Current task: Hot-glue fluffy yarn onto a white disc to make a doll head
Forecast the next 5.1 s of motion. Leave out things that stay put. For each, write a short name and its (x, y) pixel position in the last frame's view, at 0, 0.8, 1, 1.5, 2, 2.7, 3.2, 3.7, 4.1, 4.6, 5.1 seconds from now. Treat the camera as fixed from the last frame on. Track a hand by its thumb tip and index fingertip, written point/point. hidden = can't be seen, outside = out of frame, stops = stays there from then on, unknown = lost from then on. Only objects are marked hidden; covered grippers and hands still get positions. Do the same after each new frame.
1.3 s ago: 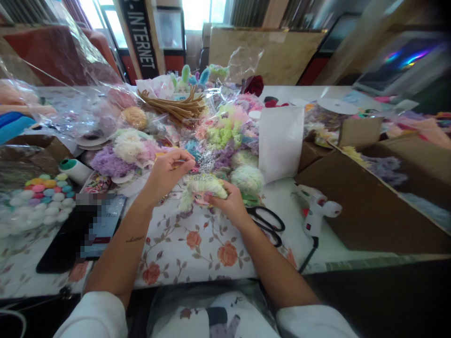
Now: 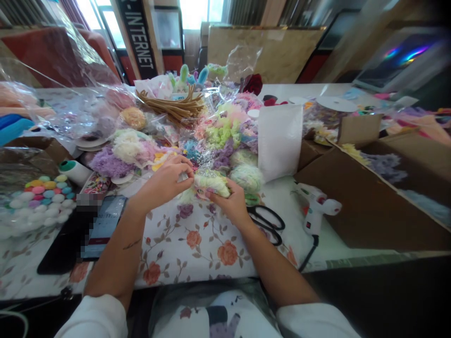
left hand: (193, 178)/(189, 183) (199, 177)/(196, 181) (186, 177)/(187, 181) (207, 179)/(200, 182) (205, 181)/(201, 186) (191, 188)/(191, 187) (196, 194)/(204, 190) (197, 192)/(201, 188) (202, 182)/(202, 183) (200, 185)/(204, 187) (197, 178)/(200, 177)
right hand: (205, 192)/(210, 184) (207, 192)/(211, 182) (206, 193)/(211, 184) (201, 198)/(205, 190) (201, 198)/(206, 191) (213, 196)/(209, 183) (211, 197)/(209, 184) (211, 197)/(210, 184) (200, 200)/(203, 190) stops

